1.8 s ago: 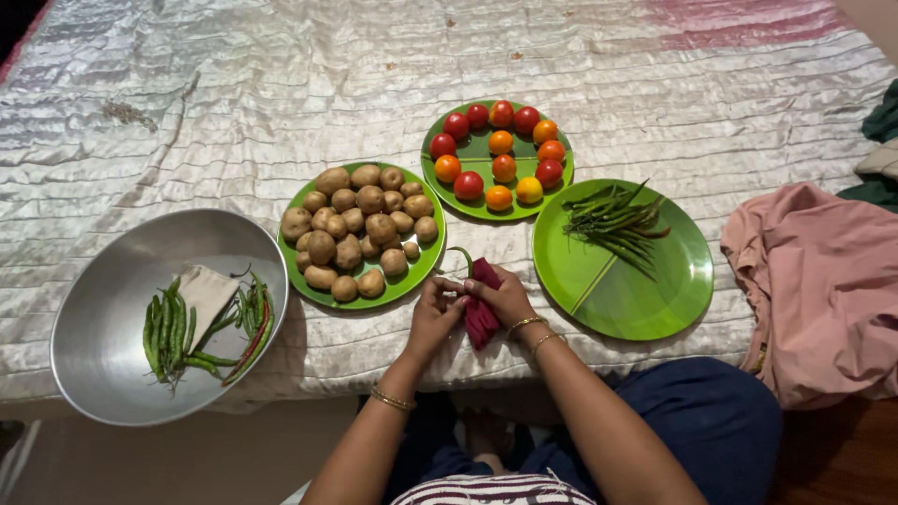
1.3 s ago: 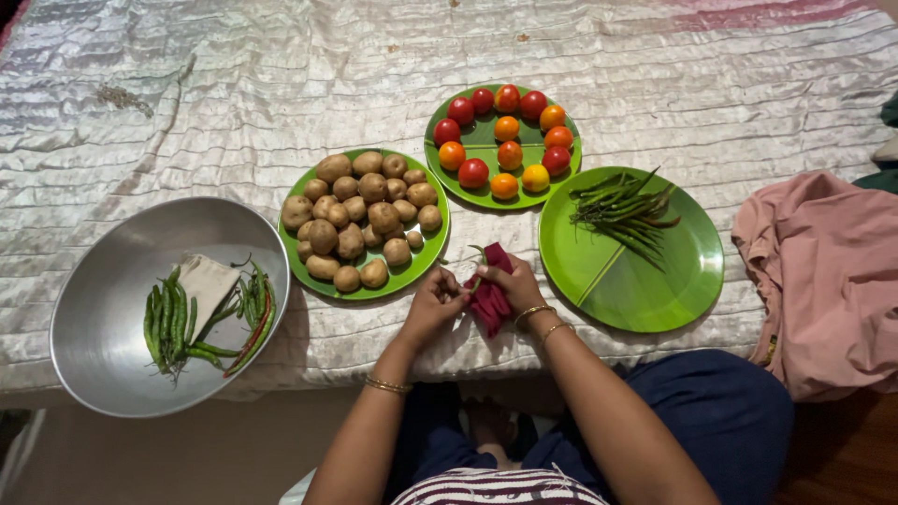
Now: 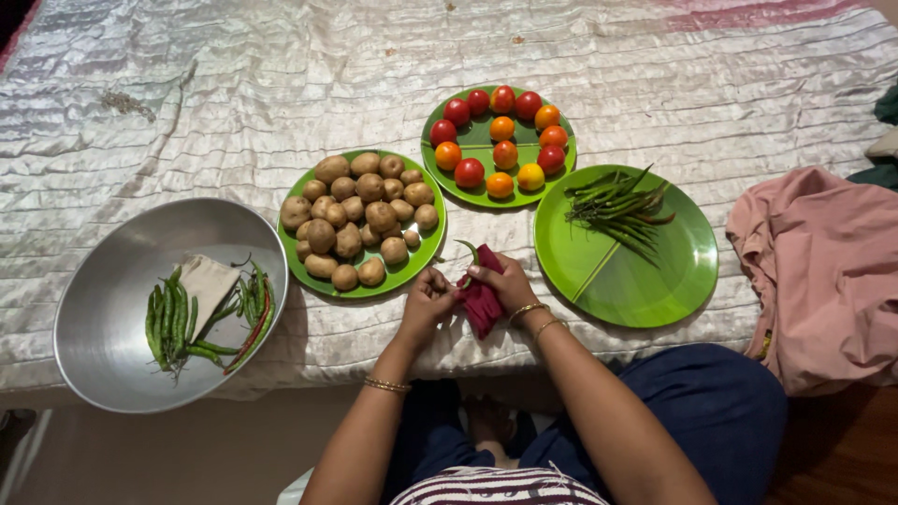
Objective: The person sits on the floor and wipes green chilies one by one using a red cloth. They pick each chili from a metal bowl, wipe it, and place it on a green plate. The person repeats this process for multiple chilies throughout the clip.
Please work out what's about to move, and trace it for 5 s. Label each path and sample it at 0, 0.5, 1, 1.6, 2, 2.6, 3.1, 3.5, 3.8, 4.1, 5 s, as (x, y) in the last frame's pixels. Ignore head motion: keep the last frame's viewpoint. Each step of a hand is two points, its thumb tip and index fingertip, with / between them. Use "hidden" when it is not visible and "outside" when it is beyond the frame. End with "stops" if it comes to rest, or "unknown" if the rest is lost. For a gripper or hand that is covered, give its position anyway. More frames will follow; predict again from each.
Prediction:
red cloth: (481, 297) (483, 292) (487, 281) (474, 293) (476, 317) (483, 333) (481, 325) (477, 299) stops
curved green chili: (473, 261) (472, 272) (470, 271) (486, 229) (581, 174) (612, 178) hidden hidden hidden hidden hidden
left hand: (458, 294)/(441, 287) (450, 296)/(434, 289) (442, 298)/(427, 290) (466, 258)/(453, 250) (561, 188)/(549, 180) (586, 184)/(587, 174) (492, 256)/(488, 239) (449, 322)/(448, 307) (454, 321)/(456, 302) (453, 323)/(458, 310) (455, 328)/(456, 302)
right hand: (472, 269)/(472, 269) (480, 261)/(479, 261) (488, 253)/(483, 255) (472, 265)/(471, 256) (473, 272)/(473, 266) (472, 282)/(473, 262) (470, 276)/(475, 265) (473, 271)/(474, 273) (474, 278)/(477, 273) (467, 282)/(473, 277) (467, 279)/(474, 274)

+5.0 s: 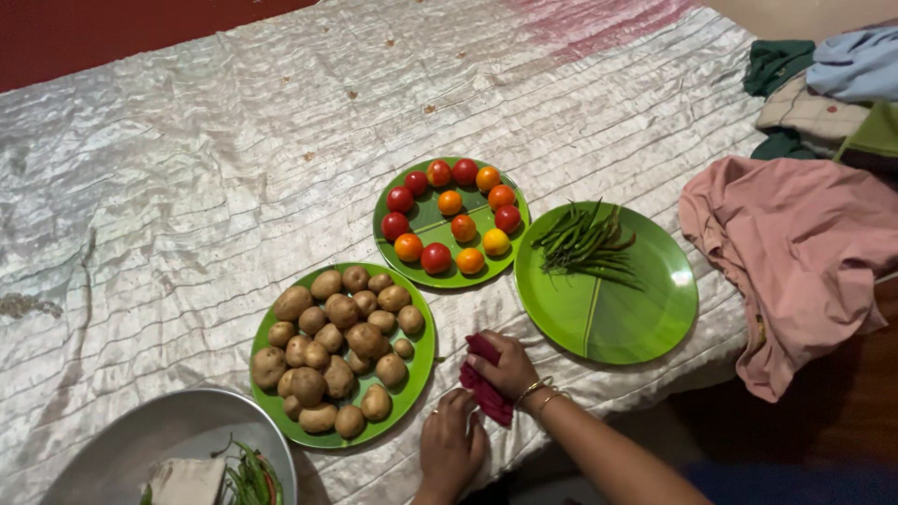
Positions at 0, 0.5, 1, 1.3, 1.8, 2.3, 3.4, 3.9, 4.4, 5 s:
red cloth: (485, 384) (481, 393) (484, 382) (481, 380) (493, 385) (482, 377) (490, 393) (493, 403) (494, 405) (511, 407)
long green chili: hidden hidden hidden hidden hidden hidden (425, 456) (435, 448) (444, 435) (431, 436)
left hand: (476, 419)/(468, 391) (479, 398)/(475, 383) (473, 408)/(465, 391) (478, 414)/(472, 397) outside outside (441, 500)/(429, 493) (432, 474)/(442, 480) (429, 449)/(435, 469) (414, 438)/(439, 477)
right hand: (469, 359)/(473, 349) (468, 370)/(474, 361) (468, 363)/(475, 348) (468, 381)/(474, 348) (482, 384)/(486, 351) (475, 375)/(479, 350) (484, 394)/(482, 365) (491, 405)/(485, 379) (489, 403)/(486, 382) (500, 398)/(491, 386)

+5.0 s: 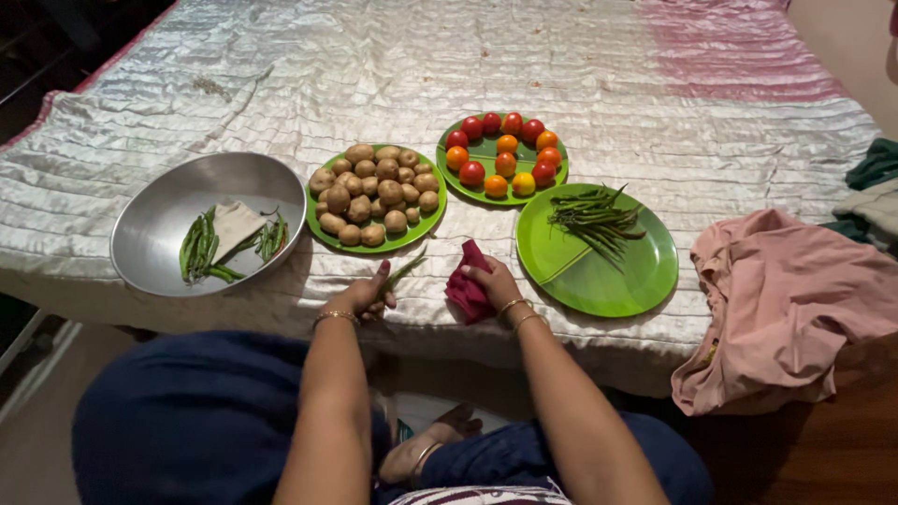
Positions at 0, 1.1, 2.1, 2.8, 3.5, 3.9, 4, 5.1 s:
red cloth: (469, 285) (460, 311) (476, 323) (486, 270) (476, 257) (497, 257) (508, 251) (477, 263)
long green chili: (403, 271) (445, 283) (478, 278) (468, 215) (497, 226) (535, 234) (483, 257) (458, 247)
left hand: (391, 261)/(393, 305) (448, 280)/(435, 292) (430, 313)/(436, 294) (456, 245)/(451, 249) (464, 264)/(468, 260) (469, 259)/(465, 260) (467, 257)/(465, 257) (443, 246)/(437, 246)
right hand: (463, 269)/(463, 264) (449, 291)/(456, 284) (460, 299)/(460, 298) (502, 251)/(498, 251) (474, 265)/(479, 254) (498, 258)/(504, 252) (513, 250)/(520, 242) (490, 270)/(477, 244)

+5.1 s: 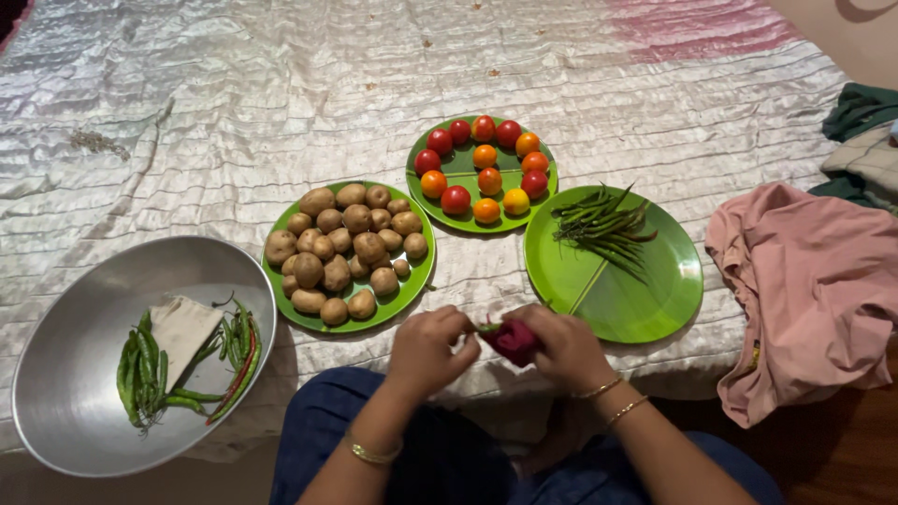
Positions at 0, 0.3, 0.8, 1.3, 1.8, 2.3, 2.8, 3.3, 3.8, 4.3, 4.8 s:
red cloth: (514, 341) (552, 305) (522, 346) (534, 334) (512, 344) (533, 330) (514, 358) (507, 359) (525, 344) (519, 361) (517, 353)
long green chili: (490, 328) (443, 272) (560, 334) (517, 320) (483, 292) (483, 309) (559, 377) (552, 388) (466, 305) (542, 326) (539, 321)
left hand: (474, 337)/(466, 338) (412, 300)/(411, 297) (511, 356)/(508, 349) (476, 321)/(472, 321) (463, 319)/(463, 314) (437, 319)/(438, 314) (498, 365)/(497, 359) (492, 345)/(487, 343) (417, 290)/(415, 291) (492, 343)/(495, 336) (486, 331)/(484, 326)
right hand: (530, 345)/(509, 318) (570, 309)/(565, 284) (509, 346)/(506, 323) (533, 322)/(534, 308) (532, 358)/(508, 309) (549, 322)/(537, 294) (514, 335)/(497, 329) (501, 349)/(495, 326) (524, 334)/(520, 319) (512, 339)/(501, 321) (515, 329)/(515, 322)

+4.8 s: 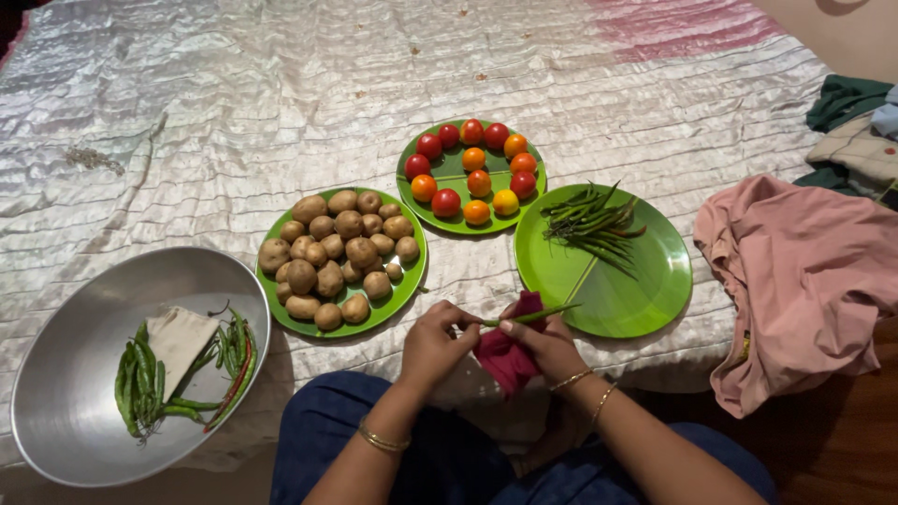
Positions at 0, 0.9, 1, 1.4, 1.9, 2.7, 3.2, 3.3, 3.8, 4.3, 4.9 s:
red cloth: (509, 349) (503, 360) (503, 357) (513, 342) (547, 316) (489, 327) (497, 328) (505, 318) (551, 306) (495, 353) (508, 333)
long green chili: (530, 317) (536, 340) (539, 332) (535, 305) (460, 254) (512, 273) (522, 282) (524, 283) (448, 254) (539, 331) (476, 303)
left hand: (478, 328)/(476, 323) (490, 338)/(489, 332) (488, 339)/(487, 330) (481, 332)/(483, 323) (437, 297)/(433, 292) (464, 331)/(468, 319) (458, 323)/(470, 317) (454, 316)/(465, 311) (415, 286)/(412, 283) (484, 342)/(487, 338) (441, 305)/(438, 306)
right hand: (507, 326)/(507, 319) (492, 333)/(485, 327) (493, 332)/(486, 328) (515, 309)/(514, 305) (552, 280)/(552, 277) (494, 337)/(489, 321) (498, 339)/(485, 313) (504, 330)/(490, 300) (559, 274)/(561, 272) (480, 328)/(480, 313) (504, 309)/(505, 298)

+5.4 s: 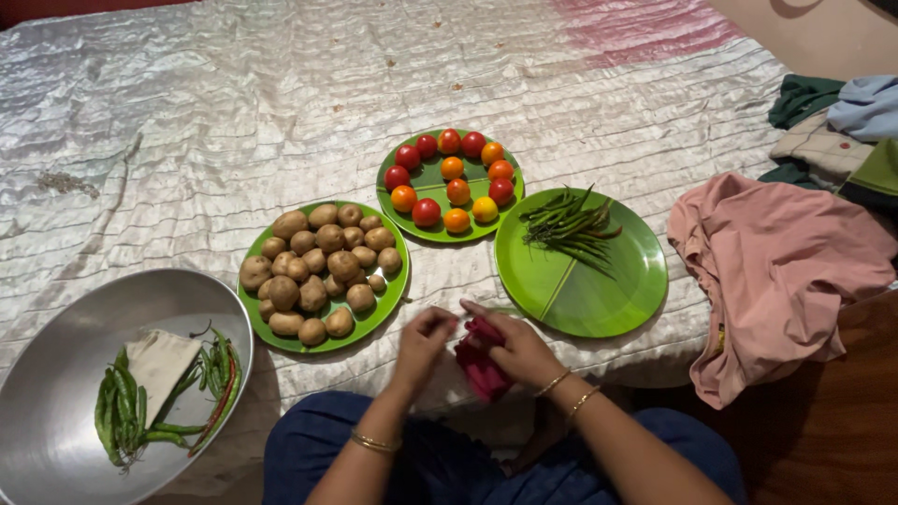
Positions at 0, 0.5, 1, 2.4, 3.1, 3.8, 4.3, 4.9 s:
red cloth: (481, 362) (502, 340) (499, 335) (475, 369) (512, 331) (489, 372) (489, 362) (482, 382)
long green chili: (491, 311) (481, 309) (446, 291) hidden (477, 303) (523, 336) (515, 336) (379, 272)
left hand: (450, 323)/(453, 322) (445, 325)/(446, 328) (424, 311)/(427, 311) (451, 324)/(456, 317) (443, 315)/(444, 313) (474, 344)/(476, 341) (459, 323)/(460, 321) (375, 292)/(375, 288)
right hand: (480, 346)/(466, 305) (508, 318)/(497, 298) (492, 309)/(495, 294) (468, 352)/(454, 309) (505, 303)/(509, 291) (472, 349)/(461, 323) (484, 337)/(478, 330) (469, 357)/(461, 349)

